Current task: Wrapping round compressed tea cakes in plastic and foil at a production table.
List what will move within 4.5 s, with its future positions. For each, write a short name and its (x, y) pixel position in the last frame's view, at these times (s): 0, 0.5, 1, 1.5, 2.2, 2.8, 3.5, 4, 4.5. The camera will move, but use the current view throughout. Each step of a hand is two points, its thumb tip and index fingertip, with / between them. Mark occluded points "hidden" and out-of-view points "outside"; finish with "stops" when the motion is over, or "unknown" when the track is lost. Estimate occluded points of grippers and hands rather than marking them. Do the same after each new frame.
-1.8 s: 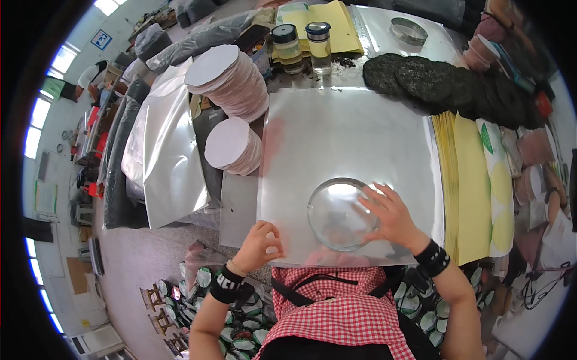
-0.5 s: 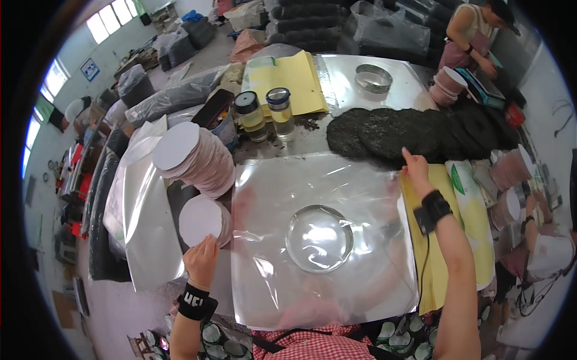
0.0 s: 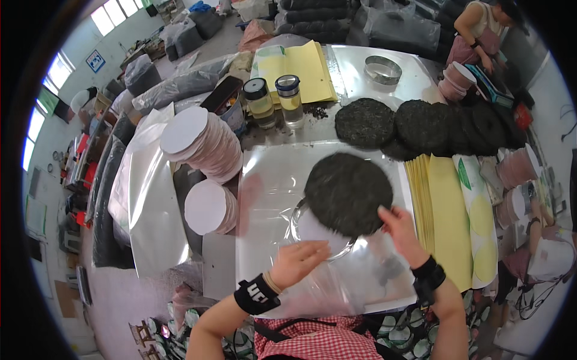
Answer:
dark round tea cake: (348, 193) (324, 222) (322, 223) (321, 228) stops
round green label: hidden hidden hidden hidden hidden (470, 173) (470, 173) (467, 172) (314, 236)
left hand: (318, 260)/(325, 250) (315, 238)/(313, 197) (310, 290)/(309, 270) (324, 265)/(312, 225) (325, 247)/(312, 224) (334, 238)/(326, 227) (339, 249)/(331, 215) (339, 250)/(330, 217) (338, 248)/(342, 231)
right hand: (379, 209)/(382, 219) (335, 222)/(335, 201) (332, 239)/(333, 202) (324, 237)/(329, 210) (325, 228)/(341, 201) (341, 207)/(337, 192) (339, 233)/(338, 232) (459, 185)/(459, 186) (337, 262)/(342, 250)

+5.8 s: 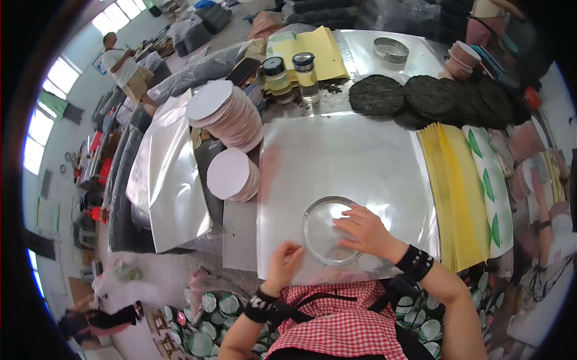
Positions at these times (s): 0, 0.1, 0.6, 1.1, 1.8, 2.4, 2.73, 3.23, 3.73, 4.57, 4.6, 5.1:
metal ring mold: (335, 230) (337, 231) (303, 271) (344, 190) stops
dark round tea cake: (377, 96) (377, 96) (377, 96) (377, 96) (404, 73) (346, 186) (344, 190) stops
clear plastic sheet: (344, 196) (345, 196) (350, 188) (348, 192) (348, 192) (348, 192) (345, 195) (342, 195) (343, 187) stops
white paper disc: (228, 173) (228, 173) (228, 173) (228, 171) (294, 166) hidden hidden hidden hidden hidden hidden hidden
left hand: (300, 253)/(298, 245) (283, 266)/(280, 263) (278, 244)/(278, 239) (242, 197)/(233, 181) (283, 200)/(285, 193) (341, 202)/(336, 165) (335, 212)/(335, 172) (325, 283)/(327, 268) (357, 232)/(341, 199) (345, 201)/(335, 175) (347, 201)/(336, 175) (346, 196)/(342, 179)
right hand: (341, 242)/(336, 222) (358, 250)/(357, 225) (335, 285)/(338, 268) (382, 301)/(375, 293) (416, 88)/(417, 83) (353, 197)/(355, 169) (349, 206)/(350, 170) (346, 211)/(355, 180) (410, 215)/(417, 208) (368, 164)/(363, 155) (375, 149)/(370, 142) (346, 200)/(346, 196)

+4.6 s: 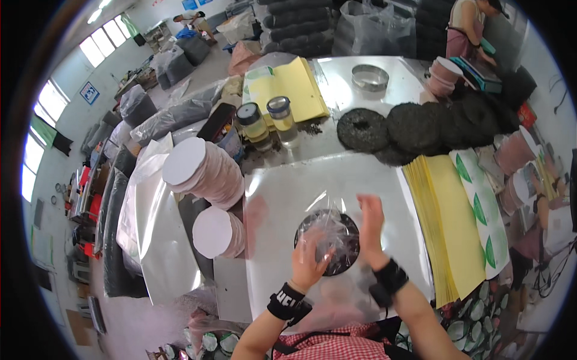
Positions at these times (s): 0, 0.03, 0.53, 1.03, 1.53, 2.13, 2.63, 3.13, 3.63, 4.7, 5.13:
metal ring mold: (327, 243) (327, 243) (327, 243) (327, 243) (327, 243) (327, 243) (327, 243) (327, 243) (358, 256) (295, 322) (325, 240)
round green label: hidden hidden (496, 248) (496, 248) (494, 250) (496, 247) (436, 229) (326, 243) (325, 240) hidden hidden
right hand: (352, 213)/(346, 205) (359, 196)/(353, 189) (332, 254)/(332, 251) (343, 243)/(345, 241) (486, 267)/(489, 262) (485, 262)/(488, 259) (420, 238)/(432, 219) (327, 248)/(325, 217) (316, 264)/(306, 237) (330, 320)/(323, 294) (363, 341)/(356, 333)

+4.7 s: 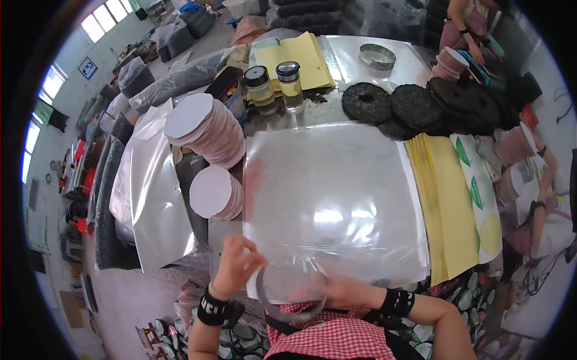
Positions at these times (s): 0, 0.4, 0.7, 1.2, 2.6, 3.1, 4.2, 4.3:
metal ring mold: (291, 288) (324, 202) stops
dark round tea cake: (416, 107) (416, 107) (416, 107) (420, 120) (325, 201) (324, 202) (320, 206) (319, 206)
clear plastic sheet: (334, 200) (327, 208) (327, 208) (327, 208) (329, 207) (327, 209) (320, 198) (322, 200)
left hand: (265, 272)/(265, 268) (221, 215)/(208, 197) (222, 216)/(220, 210) (220, 212)/(216, 210) (325, 278)/(323, 253) (324, 245)/(311, 211) (329, 210)/(319, 188) (330, 214)/(319, 191)
right hand: (324, 290)/(318, 262) (357, 314)/(351, 305) (423, 144)/(419, 129) (439, 146)/(436, 139) (335, 222)/(334, 188) (324, 218)/(326, 197) (323, 211)/(323, 196) (334, 193)/(333, 182)

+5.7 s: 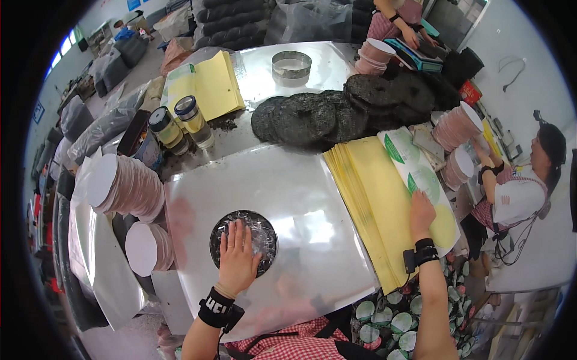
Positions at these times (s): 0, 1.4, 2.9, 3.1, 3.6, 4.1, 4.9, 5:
metal ring mold: (244, 244) (261, 258) (236, 252) stops
dark tea cake with center hole: (305, 118) (305, 118) (305, 118) (305, 118) (306, 121) (240, 244) (252, 237) (250, 236)
white paper disc: (141, 248) (141, 248) (141, 248) (142, 252) (223, 241) (249, 242) hidden hidden
round green label: (423, 184) (216, 255) hidden hidden hidden hidden hidden hidden
left hand: (259, 257)/(246, 229) (235, 265)/(230, 241) (182, 276)/(173, 267) (158, 269)/(150, 263) (228, 275)/(227, 267) (248, 268)/(224, 223) (260, 292)/(246, 273) (254, 304)/(243, 290)
right hand: (418, 201)/(420, 193) (240, 270)/(225, 245) (298, 299)/(291, 285) (339, 314)/(327, 309) (327, 127)/(330, 131) (267, 250)/(268, 206) (267, 250)/(257, 216) (265, 251)/(256, 215)

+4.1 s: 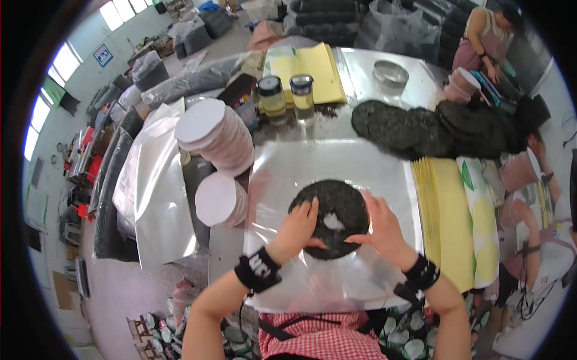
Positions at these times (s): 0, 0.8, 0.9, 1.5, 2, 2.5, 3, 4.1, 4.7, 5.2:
round green label: hidden hidden hidden hidden hidden (474, 176) (474, 176) (472, 174) (333, 227) (326, 225)
left hand: (321, 246)/(315, 197) (329, 269)/(324, 247) (316, 280)/(312, 263) (344, 261)/(329, 226) (327, 236)/(321, 230) (334, 236)/(327, 211) (330, 237)/(331, 222) (338, 251)/(332, 219) (343, 246)/(347, 229) (300, 233)/(297, 218)
right hand: (350, 232)/(366, 192) (338, 235)/(342, 201) (337, 236)/(340, 200) (407, 238)/(424, 226) (364, 232)/(376, 216) (336, 235)/(332, 221) (337, 229)/(339, 227) (464, 186)/(463, 186) (343, 237)/(345, 210) (310, 253)/(304, 221)

